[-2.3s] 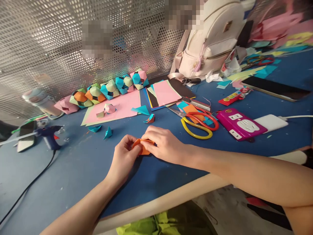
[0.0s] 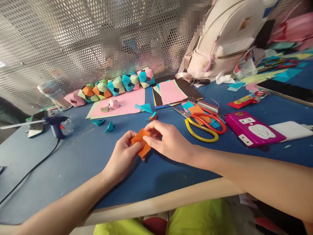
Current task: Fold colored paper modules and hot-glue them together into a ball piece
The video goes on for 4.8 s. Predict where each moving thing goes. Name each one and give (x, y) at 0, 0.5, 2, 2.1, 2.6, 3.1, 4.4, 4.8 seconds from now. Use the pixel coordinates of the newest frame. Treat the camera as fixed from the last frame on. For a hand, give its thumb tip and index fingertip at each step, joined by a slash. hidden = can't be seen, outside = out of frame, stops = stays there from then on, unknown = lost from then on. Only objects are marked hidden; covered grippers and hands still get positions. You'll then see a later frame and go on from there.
orange folded paper module: (142, 142) (139, 144) (144, 144) (145, 144) (144, 141) (147, 141) (150, 143) (145, 136)
left hand: (147, 141)/(140, 142) (147, 140)/(141, 141) (141, 135)/(145, 138) (142, 135)/(145, 138) (139, 134)/(144, 135) (142, 136)/(145, 137) (144, 139)/(145, 143) (143, 134)/(143, 137)
right hand: (147, 138)/(148, 136) (146, 136)/(142, 140) (152, 137)/(145, 140) (151, 138)/(144, 141) (149, 136)/(147, 139) (151, 135)/(149, 139) (151, 134)/(149, 138) (148, 137)/(148, 134)

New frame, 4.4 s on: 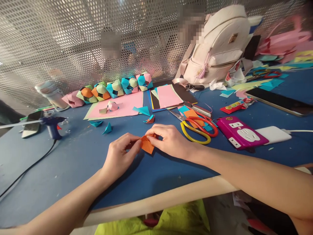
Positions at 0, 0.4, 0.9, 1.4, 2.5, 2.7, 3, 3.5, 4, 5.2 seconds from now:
orange folded paper module: (147, 144) (143, 138) (147, 141) (145, 140) (145, 141) stops
left hand: (141, 141)/(143, 144) (141, 136)/(140, 139) (145, 138)/(146, 137) (143, 135)/(148, 134) (143, 135)/(150, 134) (143, 135)/(149, 134) (144, 135)/(150, 134) (146, 136)/(151, 136) (145, 137)/(148, 137) (145, 137)/(145, 137)
right hand: (148, 136)/(146, 140) (146, 139)/(145, 136) (149, 135)/(147, 139) (150, 133)/(147, 139) (147, 130)/(151, 141) (147, 132)/(149, 140) (146, 133)/(146, 139) (148, 134)/(148, 139) (148, 135)/(147, 141) (151, 135)/(149, 141)

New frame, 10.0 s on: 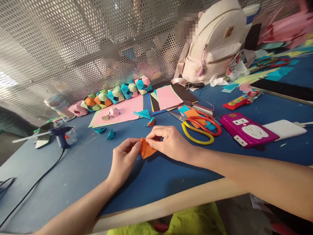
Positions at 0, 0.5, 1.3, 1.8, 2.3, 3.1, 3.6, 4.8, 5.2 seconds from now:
left hand: (140, 142)/(142, 144) (139, 143)/(141, 149) (139, 146)/(139, 150) (142, 145)/(142, 147) (142, 143)/(143, 144) (142, 144)/(143, 149) (143, 142)/(140, 144) (144, 140)/(142, 139) (143, 142)/(146, 137)
right hand: (149, 140)/(148, 145) (149, 140)/(148, 146) (148, 143)/(149, 149) (149, 142)/(150, 148) (149, 142)/(149, 148) (148, 142)/(149, 149) (149, 137)/(151, 141) (148, 144)/(156, 146) (149, 143)/(158, 147)

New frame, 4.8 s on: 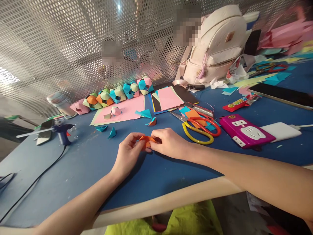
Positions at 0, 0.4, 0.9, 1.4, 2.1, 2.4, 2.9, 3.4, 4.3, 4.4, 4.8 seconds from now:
orange folded paper module: (147, 141) (148, 143) (147, 145) (137, 139) (138, 141) (140, 141) (140, 141) (144, 142) (143, 141) (142, 141) (148, 133)
left hand: (146, 139)/(144, 138) (146, 140)/(148, 136) (147, 142)/(149, 144) (138, 134)/(135, 134) (140, 139)/(140, 137) (143, 139)/(140, 138) (144, 137)/(139, 140) (146, 140)/(142, 141) (148, 141)/(143, 142) (148, 142)/(143, 142) (131, 132)/(129, 131)
right hand: (150, 142)/(158, 145) (151, 142)/(160, 145) (151, 145)/(161, 147) (147, 142)/(153, 148) (147, 144)/(150, 149) (147, 143)/(152, 146) (149, 140)/(152, 143) (151, 139)/(155, 145) (150, 140)/(153, 146) (149, 141)/(152, 146) (153, 131)/(156, 137)

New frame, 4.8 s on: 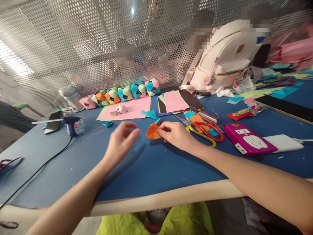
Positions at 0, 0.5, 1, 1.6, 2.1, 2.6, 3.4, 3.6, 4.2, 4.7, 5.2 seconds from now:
orange folded paper module: (153, 132) (159, 120) (158, 124) (153, 129) (151, 141) (153, 138) (154, 137) (155, 133) (152, 143) (158, 127) (157, 129)
teal folded paper module: (121, 127) (123, 126) (141, 132) (151, 149) (153, 153) (154, 152) (152, 148) (150, 138) (145, 140) (143, 139) (140, 138)
left hand: (138, 128)/(135, 127) (123, 130)/(125, 130) (138, 135)/(140, 137) (141, 157)/(150, 152) (142, 155)/(154, 156) (143, 151)/(151, 149) (144, 150)/(152, 147) (142, 146)/(148, 138) (146, 137)/(145, 132) (145, 136)/(144, 134) (143, 136)/(143, 133)
right hand: (158, 130)/(161, 136) (164, 121)/(167, 124) (162, 126)/(163, 128) (157, 130)/(161, 130) (155, 142)/(157, 142) (155, 137)/(158, 139) (157, 138)/(158, 140) (158, 135)/(159, 137) (157, 142)/(159, 145) (161, 129)/(162, 131) (159, 131)/(160, 130)

